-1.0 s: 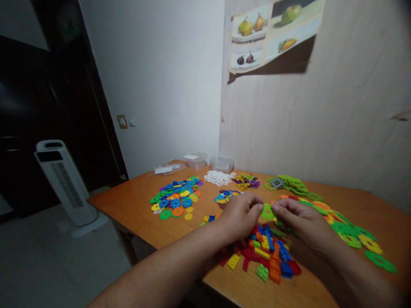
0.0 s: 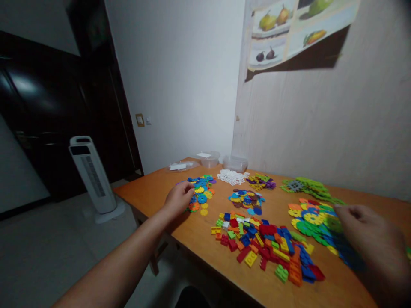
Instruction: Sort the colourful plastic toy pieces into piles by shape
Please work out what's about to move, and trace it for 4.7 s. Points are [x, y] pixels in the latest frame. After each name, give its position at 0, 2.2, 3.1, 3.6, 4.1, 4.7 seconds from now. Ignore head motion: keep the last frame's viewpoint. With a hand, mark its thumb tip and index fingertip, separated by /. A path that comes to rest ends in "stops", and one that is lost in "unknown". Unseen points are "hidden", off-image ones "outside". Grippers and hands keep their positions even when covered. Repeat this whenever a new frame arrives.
green snowflake disc: [202, 198] [202, 198] [202, 198] [208, 200] [218, 204] [238, 211]
light green snowflake disc: hidden hidden hidden [325, 255] [322, 245] hidden
left hand: [194, 190]/[195, 191] [260, 198]/[262, 199] [203, 200]/[204, 199] [206, 203]/[207, 204] [204, 194]/[203, 199] [233, 203]/[236, 211]
right hand: [335, 207]/[340, 216] [336, 205]/[334, 212] [328, 206]/[329, 207] [315, 232]/[326, 235] [325, 260]/[334, 253] [288, 217]/[293, 226]

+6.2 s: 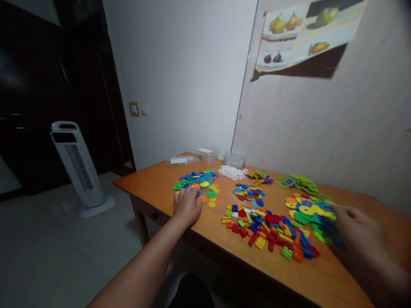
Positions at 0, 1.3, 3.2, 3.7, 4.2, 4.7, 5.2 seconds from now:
yellow round chip: [212, 204] [212, 204] hidden hidden [231, 188] hidden hidden
left hand: [198, 199]/[200, 196] [204, 201]/[203, 204] [209, 204]/[210, 203] [213, 201]/[210, 204] [227, 185]/[227, 191] [233, 181]/[233, 186] [212, 190]/[214, 191]

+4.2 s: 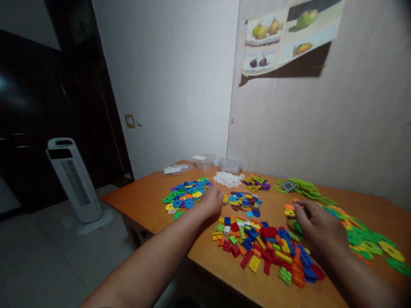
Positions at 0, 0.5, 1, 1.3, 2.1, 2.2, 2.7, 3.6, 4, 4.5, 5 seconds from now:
green snowflake disc: hidden hidden hidden hidden hidden hidden hidden hidden hidden [208, 199] [227, 193]
left hand: [221, 194]/[221, 200] [228, 189]/[228, 195] [205, 201]/[208, 201] [208, 201]/[209, 201] [211, 194]/[212, 192] [206, 196]/[208, 194] [204, 199]/[205, 199] [219, 193]/[219, 191] [225, 191]/[225, 189] [204, 202]/[205, 201] [223, 194]/[222, 194]
right hand: [296, 207]/[295, 207] [295, 207]/[294, 208] [289, 209]/[289, 211] [291, 209]/[290, 210] [289, 209]/[289, 211] [289, 209]/[289, 211] [290, 208]/[289, 212] [288, 210]/[287, 211] [290, 209]/[289, 211] [289, 209]/[287, 212] [283, 208]/[280, 210]

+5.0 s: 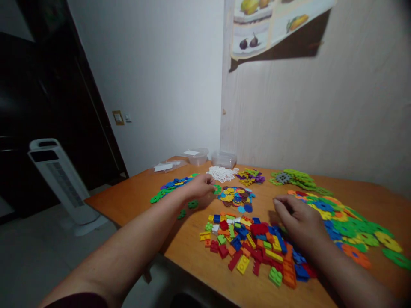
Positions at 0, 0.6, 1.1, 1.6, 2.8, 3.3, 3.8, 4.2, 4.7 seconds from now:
green snowflake disc: [218, 189] [309, 192] hidden hidden hidden hidden hidden hidden hidden
green snowflake disc: [193, 204] [193, 204] [193, 205] [194, 205] [267, 203] [322, 204] hidden hidden hidden
yellow snowflake disc: hidden [189, 194] [189, 194] [189, 194] [189, 194] [189, 194] [189, 194] [207, 195] [235, 197]
left hand: [214, 191]/[212, 191] [257, 194]/[255, 194] [215, 187]/[213, 190] [189, 207]/[192, 204] [262, 199]/[262, 204] [218, 189]/[218, 191] [181, 197]/[186, 194] [192, 195]/[190, 199] [231, 194]/[232, 199]
right hand: [275, 203]/[273, 205] [314, 192]/[311, 199] [333, 195]/[338, 200] [309, 197]/[310, 201] [273, 203]/[274, 213] [327, 197]/[330, 209] [306, 195]/[309, 204] [305, 196]/[307, 202] [268, 206]/[268, 211]

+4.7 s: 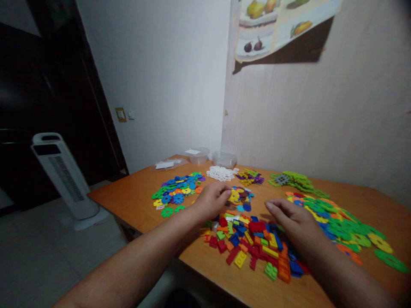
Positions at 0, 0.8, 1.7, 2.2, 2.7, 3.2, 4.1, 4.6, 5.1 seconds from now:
yellow snowflake disc: [234, 196] [318, 201] hidden hidden hidden hidden hidden hidden hidden
yellow snowflake disc: hidden hidden hidden hidden hidden [204, 185] [323, 199] [319, 205] hidden
orange snowflake disc: [198, 190] [198, 190] [198, 190] [198, 190] [198, 190] hidden hidden hidden [207, 181]
left hand: [231, 193]/[232, 197] [217, 183]/[218, 185] [187, 193]/[186, 196] [190, 186]/[188, 188] [193, 191]/[191, 194] [200, 185]/[203, 184] [213, 171]/[214, 171] [200, 196]/[203, 192] [205, 182]/[207, 185]
right hand: [267, 205]/[266, 211] [325, 202]/[325, 211] [303, 198]/[305, 202] [301, 197]/[302, 202] [294, 197]/[295, 203] [286, 197]/[288, 204] [329, 199]/[326, 210] unknown

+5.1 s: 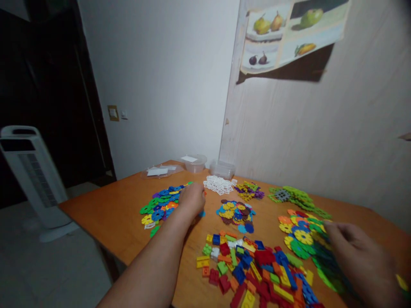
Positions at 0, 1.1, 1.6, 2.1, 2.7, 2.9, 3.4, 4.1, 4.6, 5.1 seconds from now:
orange snowflake disc: [204, 193] hidden [334, 233] hidden hidden hidden hidden hidden hidden hidden
left hand: [202, 195]/[204, 198] [203, 203]/[206, 203] [201, 220]/[203, 217] [228, 207]/[225, 212] [207, 199]/[211, 201] [199, 220]/[200, 222] [190, 225]/[192, 221] [224, 203]/[225, 202] [179, 206]/[182, 207] [186, 206]/[183, 210]

